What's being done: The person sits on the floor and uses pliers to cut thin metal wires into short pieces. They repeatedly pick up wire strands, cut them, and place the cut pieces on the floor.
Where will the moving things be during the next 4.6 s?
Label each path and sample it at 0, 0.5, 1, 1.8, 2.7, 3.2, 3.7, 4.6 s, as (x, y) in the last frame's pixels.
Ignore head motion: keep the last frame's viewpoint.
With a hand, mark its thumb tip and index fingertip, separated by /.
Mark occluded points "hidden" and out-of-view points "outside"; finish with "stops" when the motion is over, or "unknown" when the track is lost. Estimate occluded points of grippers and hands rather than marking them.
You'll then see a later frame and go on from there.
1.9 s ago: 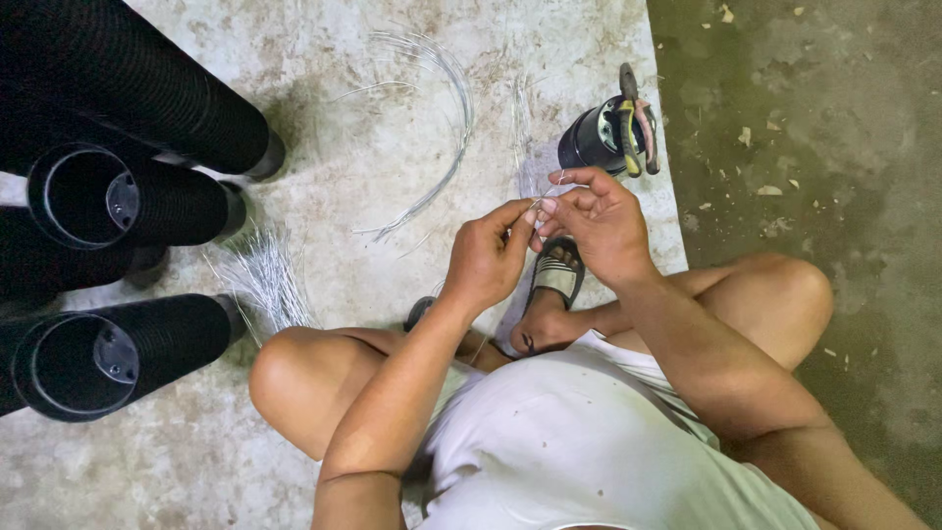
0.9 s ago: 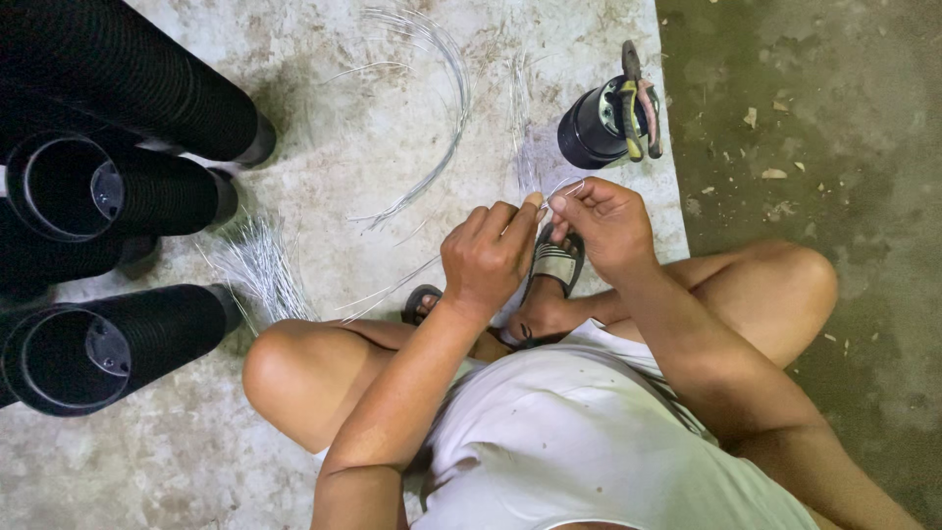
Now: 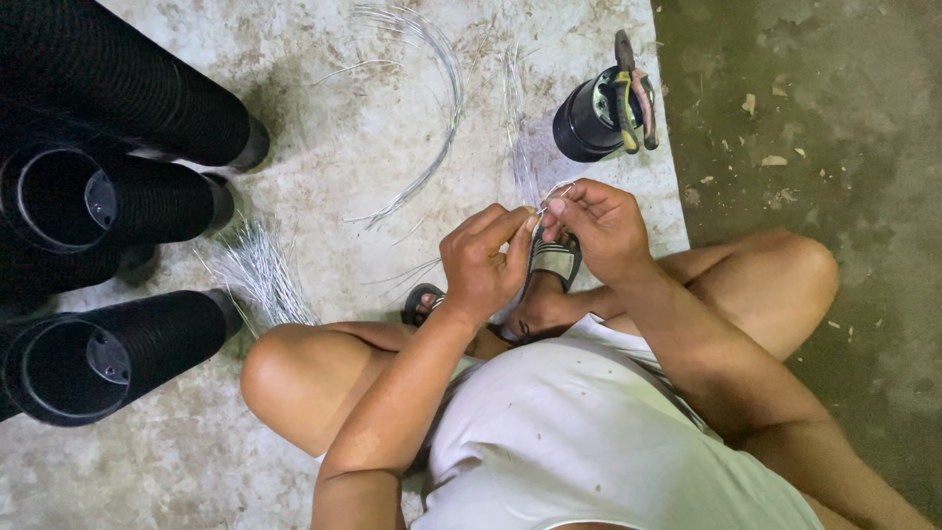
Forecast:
bunch of thin wires twisted together at one end: (540, 211) (544, 216) (546, 222) (543, 223) (537, 231) (532, 233) (543, 243) (529, 231)
left hand: (530, 221)/(531, 213) (531, 223)/(533, 217) (531, 232)/(533, 226) (530, 234)/(537, 234) (527, 228)/(527, 217) (529, 234)/(529, 221) (530, 252)/(535, 245) (512, 235)/(517, 220)
right hand: (558, 205)/(551, 211) (569, 208)/(558, 205) (568, 213)/(566, 213) (562, 219)/(559, 215) (544, 237)/(549, 233) (548, 260)/(551, 250) (547, 230)/(547, 230) (542, 241)/(538, 241)

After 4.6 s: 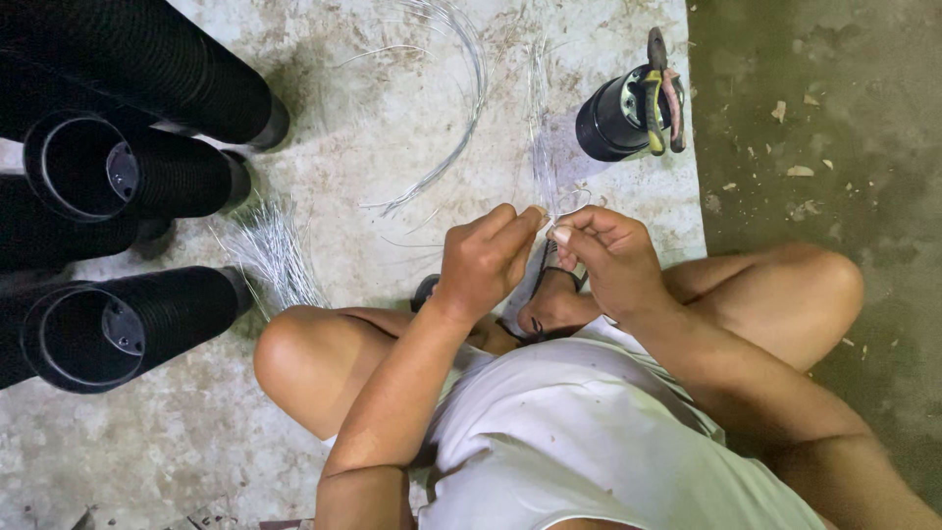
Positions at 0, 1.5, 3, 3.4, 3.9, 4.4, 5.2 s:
bunch of thin wires twisted together at one end: (549, 225) (561, 242) (576, 248) (572, 247) (573, 245) (570, 244) (589, 277)
left hand: (532, 228)/(540, 213) (551, 252)/(552, 252) (567, 251)/(569, 248) (564, 260)/(568, 256) (557, 264)/(565, 250) (556, 264)/(562, 250) (565, 296)/(583, 276)
right hand: (561, 236)/(556, 236) (575, 251)/(573, 235) (588, 254)/(590, 241) (581, 248)/(579, 258) (594, 251)/(586, 238) (585, 263)/(586, 245) (602, 284)/(603, 285)

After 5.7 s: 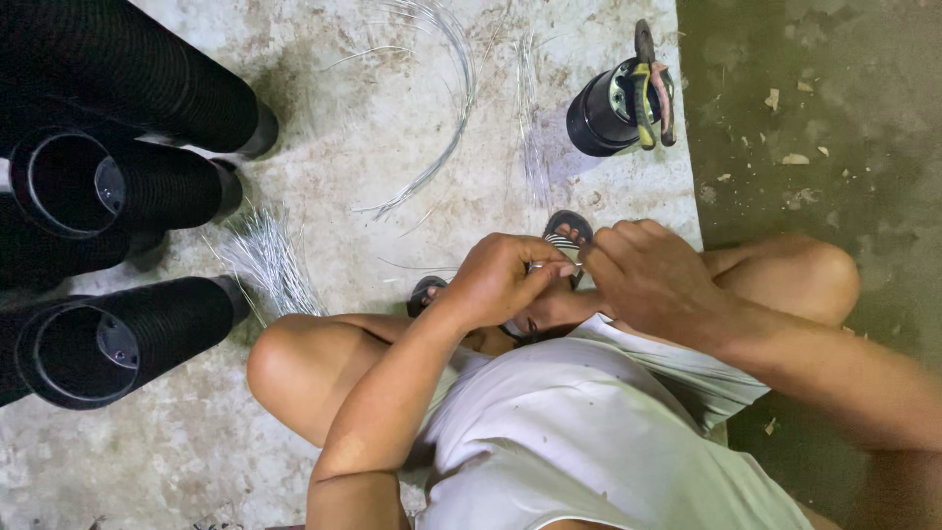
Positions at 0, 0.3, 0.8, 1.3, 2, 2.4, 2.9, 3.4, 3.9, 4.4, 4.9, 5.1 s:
pliers with yellow and pink handles: (649, 79) (649, 79) (649, 79) (649, 79) (649, 79) (649, 79) (649, 79) (649, 79) (646, 70) (653, 69) (557, 208) (526, 236)
bunch of thin wires twisted together at one end: (575, 262) (572, 240) (519, 190) (513, 199) (530, 157) (536, 151) (560, 136) (573, 111) (549, 98) (550, 85) (523, 50) (519, 44)
left hand: (560, 269)/(568, 264) (556, 249)/(559, 235) (528, 216)/(523, 188) (514, 223)/(510, 187) (519, 217)/(507, 198) (512, 206)/(509, 204) (511, 205)/(515, 204) (510, 203)/(505, 188) (501, 195)/(499, 183) (491, 198)/(487, 181) (463, 194)/(456, 177) (457, 201)/(450, 183)
right hand: (598, 290)/(600, 268) (589, 255)/(592, 245) (551, 199)/(547, 201) (530, 211)/(521, 201) (522, 183)/(520, 176) (523, 184)/(519, 177) (529, 186)/(524, 181) (519, 188)/(516, 181) (625, 132)/(670, 81) (649, 114)/(680, 88) (577, 243)/(575, 238) (551, 265)/(548, 251)

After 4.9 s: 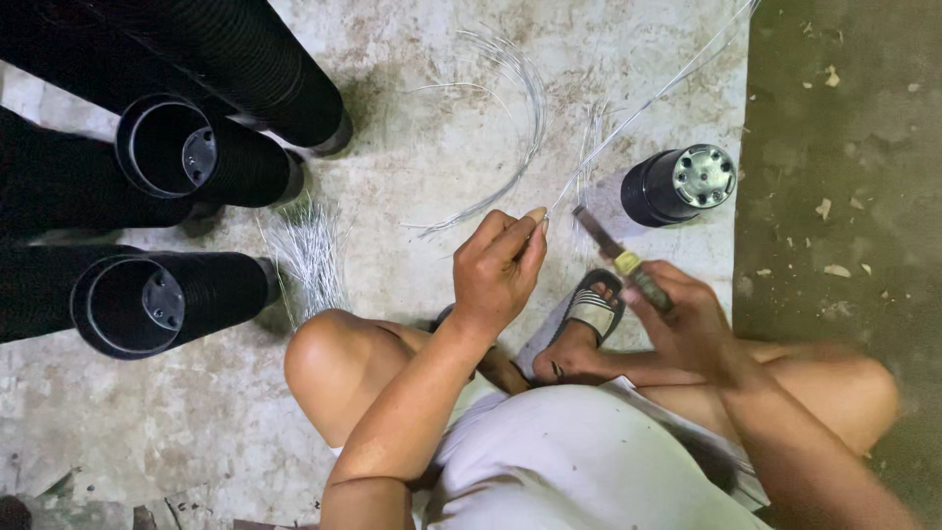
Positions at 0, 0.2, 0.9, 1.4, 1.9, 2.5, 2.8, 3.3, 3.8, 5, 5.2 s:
pliers with yellow and pink handles: (623, 259) (594, 280) (591, 284) (592, 293) (598, 295) (598, 289) (582, 295) (583, 298) stops
bunch of thin wires twisted together at one end: (636, 115) (638, 109) (639, 124) (645, 159) (654, 145) (637, 151) (632, 157) (644, 161) (669, 168) (664, 159) (669, 166)
left hand: (543, 227)/(541, 210) (539, 232)/(538, 214) (532, 242)/(533, 225) (527, 257)/(531, 236) (535, 259)/(542, 256) (530, 260)/(535, 259) (531, 260)/(535, 262) (534, 264)/(544, 267) (539, 263)/(550, 273) (541, 261)/(557, 271) (543, 263)/(560, 276)
right hand: (626, 296)/(623, 290) (602, 311)/(600, 297) (602, 310)/(609, 295) (609, 324)/(615, 310) (610, 328)/(615, 311) (600, 333)/(587, 321) (594, 337)/(580, 317) (597, 335)/(589, 314) (595, 328)/(589, 315) (598, 328)/(586, 309) (593, 322)/(586, 306)

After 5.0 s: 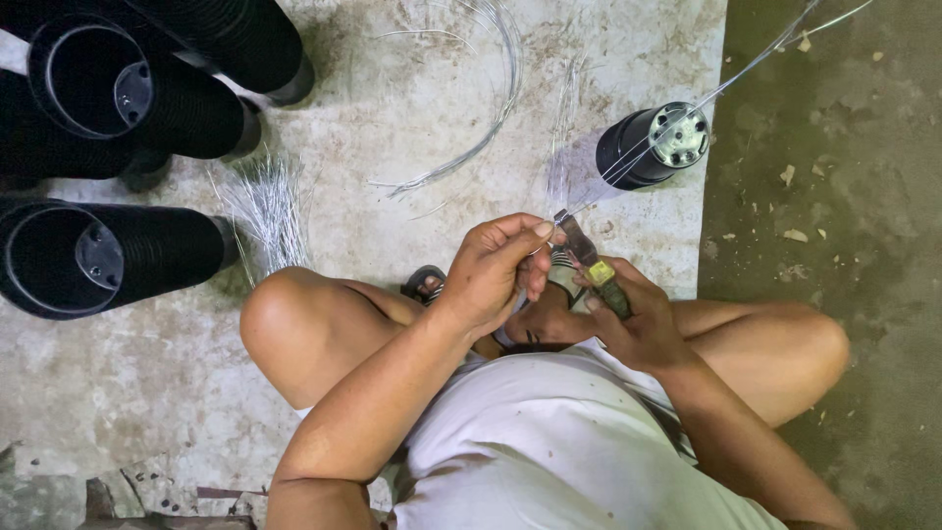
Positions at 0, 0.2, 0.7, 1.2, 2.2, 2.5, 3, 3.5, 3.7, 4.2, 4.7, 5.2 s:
bunch of thin wires twisted together at one end: (681, 121) (687, 129) (694, 135) (666, 131) (641, 134) (637, 131) (638, 132) (647, 129) (644, 129) (634, 131) (649, 134) (642, 134)
left hand: (542, 229)/(559, 240) (545, 231)/(562, 245) (551, 241)/(566, 251) (565, 235)/(563, 229) (552, 237)/(553, 212) (547, 241)/(551, 216) (549, 231)/(550, 219) (554, 227)/(553, 222) (553, 229)/(553, 224) (556, 228)/(557, 227) (556, 227)/(564, 230) (558, 228)/(566, 235)
right hand: (594, 301)/(584, 281) (591, 295)/(583, 277) (597, 292)/(591, 274) (599, 295)/(596, 278) (593, 309)/(581, 295) (598, 309)/(588, 292) (593, 308)/(594, 303) (599, 318)/(584, 303) (601, 318)/(590, 305) (600, 316)/(593, 306) (601, 312)/(588, 294) (605, 309)/(602, 305)

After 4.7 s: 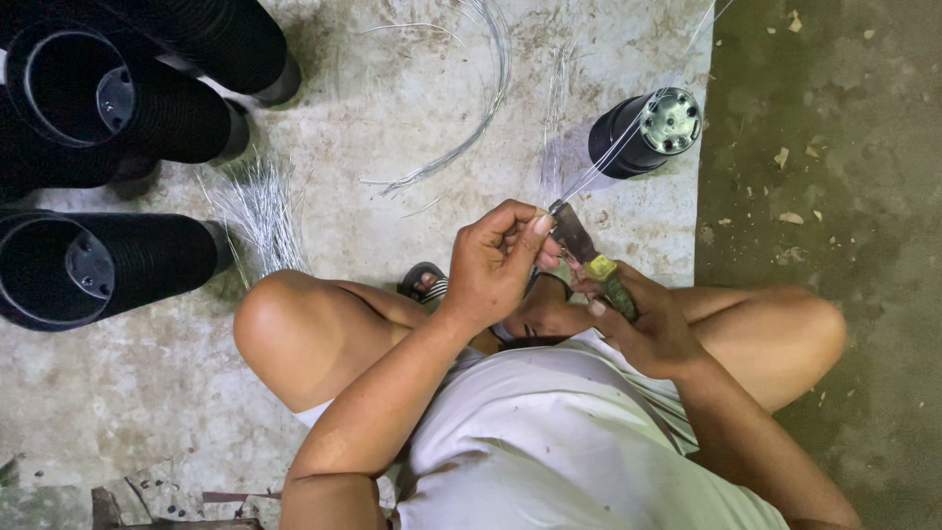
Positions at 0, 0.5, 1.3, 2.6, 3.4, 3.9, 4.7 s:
pliers with yellow and pink handles: (595, 261) (597, 264) (604, 269) (593, 277) (611, 271) (610, 271) (634, 188)
bunch of thin wires twisted together at one end: (633, 127) (627, 127) (659, 135) (669, 121) (668, 126) (655, 128) (538, 144)
left hand: (544, 224)/(552, 227) (546, 224)/(555, 232) (550, 236)/(566, 245) (559, 242)/(569, 243) (555, 243)/(566, 244) (557, 247)/(563, 245) (538, 220)/(543, 217)
right hand: (593, 307)/(579, 290) (597, 304)/(594, 300) (601, 303)/(587, 278) (590, 347)/(573, 330) (610, 312)/(599, 278) (609, 309)/(604, 296) (636, 227)/(647, 220)

